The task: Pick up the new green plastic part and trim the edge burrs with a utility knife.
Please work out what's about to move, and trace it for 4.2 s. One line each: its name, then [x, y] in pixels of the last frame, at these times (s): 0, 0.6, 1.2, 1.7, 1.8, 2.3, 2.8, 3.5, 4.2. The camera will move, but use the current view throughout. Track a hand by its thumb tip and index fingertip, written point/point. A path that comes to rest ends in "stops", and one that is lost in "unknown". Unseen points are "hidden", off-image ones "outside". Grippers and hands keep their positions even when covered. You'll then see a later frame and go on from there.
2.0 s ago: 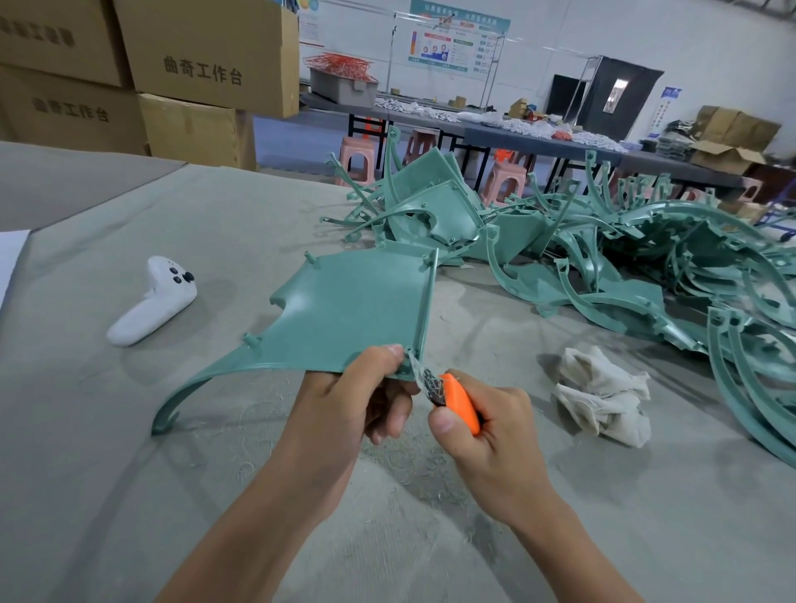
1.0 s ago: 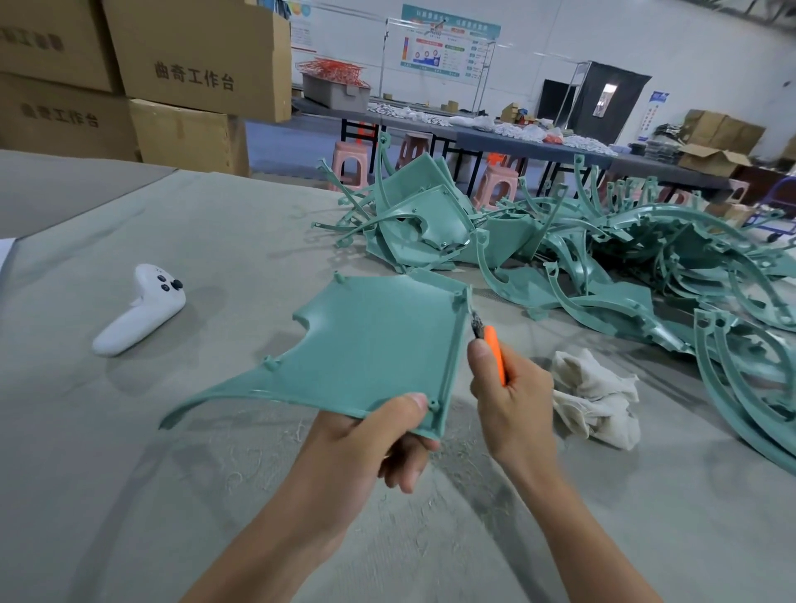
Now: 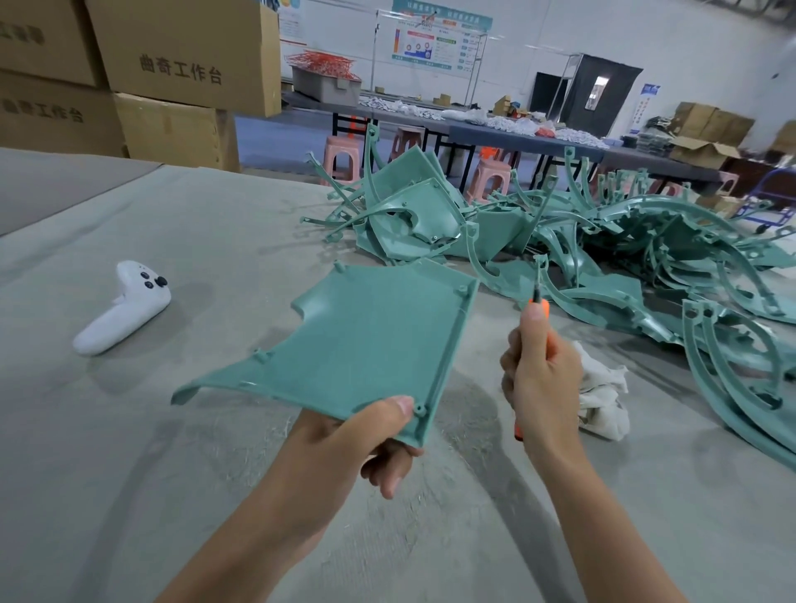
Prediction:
green plastic part: [373, 342] [338, 329] [349, 344] [372, 352] [376, 355] [345, 332] [357, 346] [384, 369] [391, 358]
orange utility knife: [532, 348] [452, 386] [484, 341] [497, 352] [495, 349] [578, 347] [494, 364] [537, 362] [532, 358]
left hand: [409, 409]/[415, 447] [382, 384]/[386, 415] [384, 413]/[385, 444] [407, 432]/[377, 478] [408, 439]/[382, 470] [378, 394]/[364, 431] [377, 408]/[371, 436] [395, 453]/[361, 486] [373, 401]/[379, 395]
right hand: [527, 305]/[523, 363] [414, 381]/[458, 408] [461, 321]/[482, 378] [437, 336]/[455, 367] [450, 335]/[460, 378] [540, 314]/[531, 349] [395, 384]/[457, 281] [502, 320]/[492, 331] [466, 347]/[474, 343]

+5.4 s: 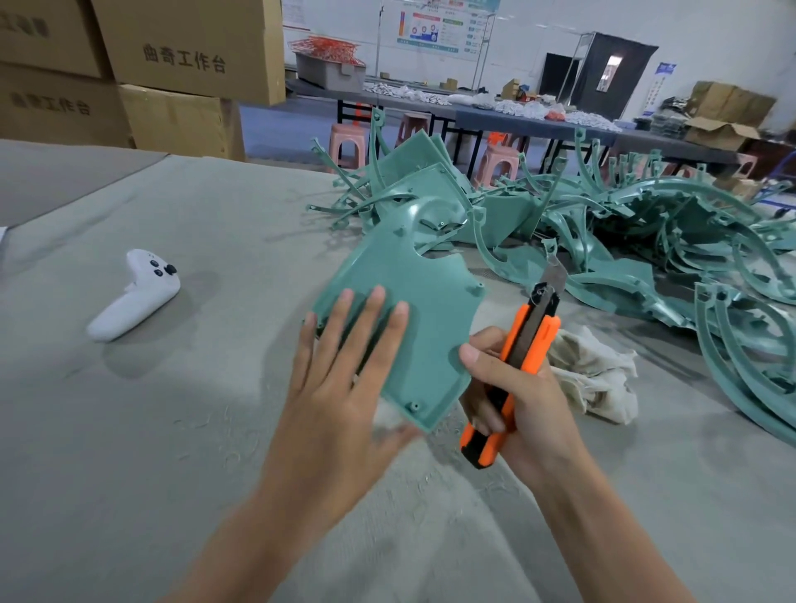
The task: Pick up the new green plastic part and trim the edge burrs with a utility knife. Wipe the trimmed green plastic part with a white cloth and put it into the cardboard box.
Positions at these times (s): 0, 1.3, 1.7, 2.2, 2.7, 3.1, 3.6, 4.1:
green plastic part: [408, 311] [351, 306] [345, 306] [350, 325] [376, 327] [373, 326] [362, 322] [381, 337]
orange utility knife: [517, 363] [510, 401] stops
white cloth: [596, 375] [553, 287] [483, 389] [514, 381] [493, 394] [496, 394] [507, 379] [507, 392]
left hand: [431, 408]/[391, 308] [351, 340]/[353, 334] [340, 334]/[350, 326] [331, 342]/[339, 321] [359, 354]/[371, 344] [360, 356]/[364, 356] [345, 346]/[358, 340] [373, 363]/[372, 352]
right hand: [456, 357]/[471, 362] [573, 294]/[593, 250] [513, 325]/[504, 319] [560, 309]/[547, 315] [488, 331]/[481, 320] [484, 335]/[486, 330] [512, 312]/[515, 295] [511, 321]/[508, 329]

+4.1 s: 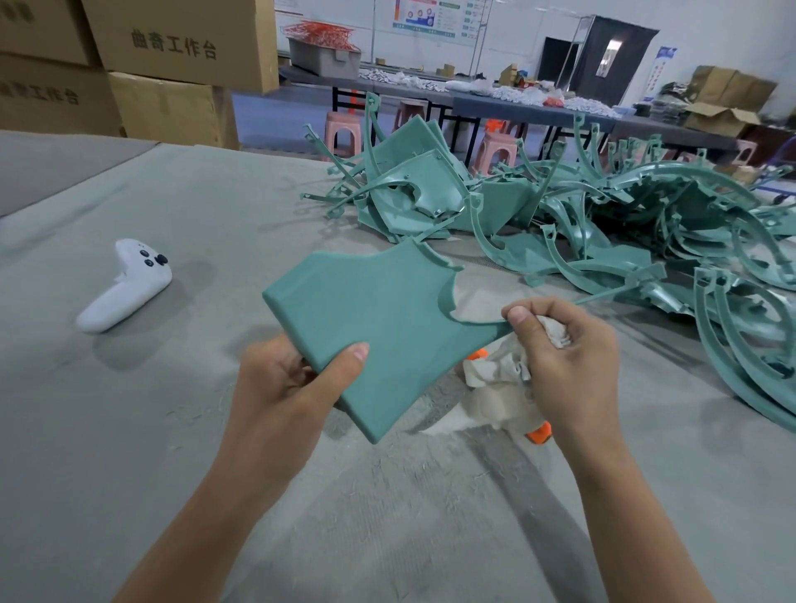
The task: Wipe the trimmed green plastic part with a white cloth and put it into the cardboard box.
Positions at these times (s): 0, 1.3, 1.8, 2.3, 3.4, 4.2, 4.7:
green plastic part: [376, 326] [388, 344] [387, 334] [399, 356] [373, 326] [385, 318] [407, 342]
white cloth: [504, 379] [572, 246] [525, 270] [640, 271] [521, 292] [493, 311] [624, 305]
left hand: [367, 352]/[365, 341] [361, 361]/[370, 339] [366, 355]/[381, 330] [361, 371]/[373, 358] [350, 346]/[365, 331] [381, 359]/[386, 351] [357, 391]/[389, 317]
right hand: [508, 309]/[504, 316] [557, 263]/[586, 239] [520, 282]/[530, 269] [680, 250]/[663, 255] [505, 294]/[559, 242] [486, 326]/[519, 269] [671, 305]/[680, 289]

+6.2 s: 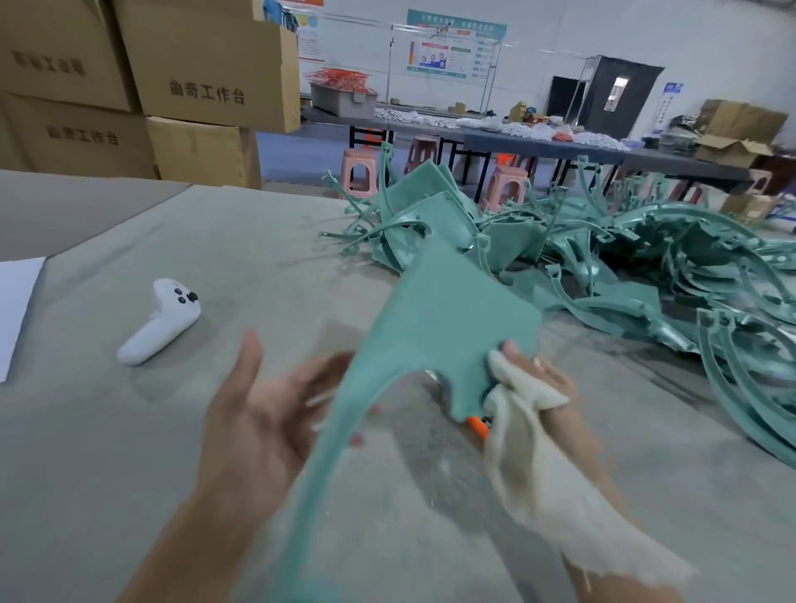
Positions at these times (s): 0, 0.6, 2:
green plastic part: [450, 317] [495, 376] [387, 342]
white cloth: [553, 472] [389, 403] [586, 306]
left hand: [278, 329]/[368, 357] [403, 439]/[418, 460] [344, 378]/[372, 387]
right hand: [499, 348]/[496, 363] [368, 382]/[357, 356] [613, 262]/[579, 294]

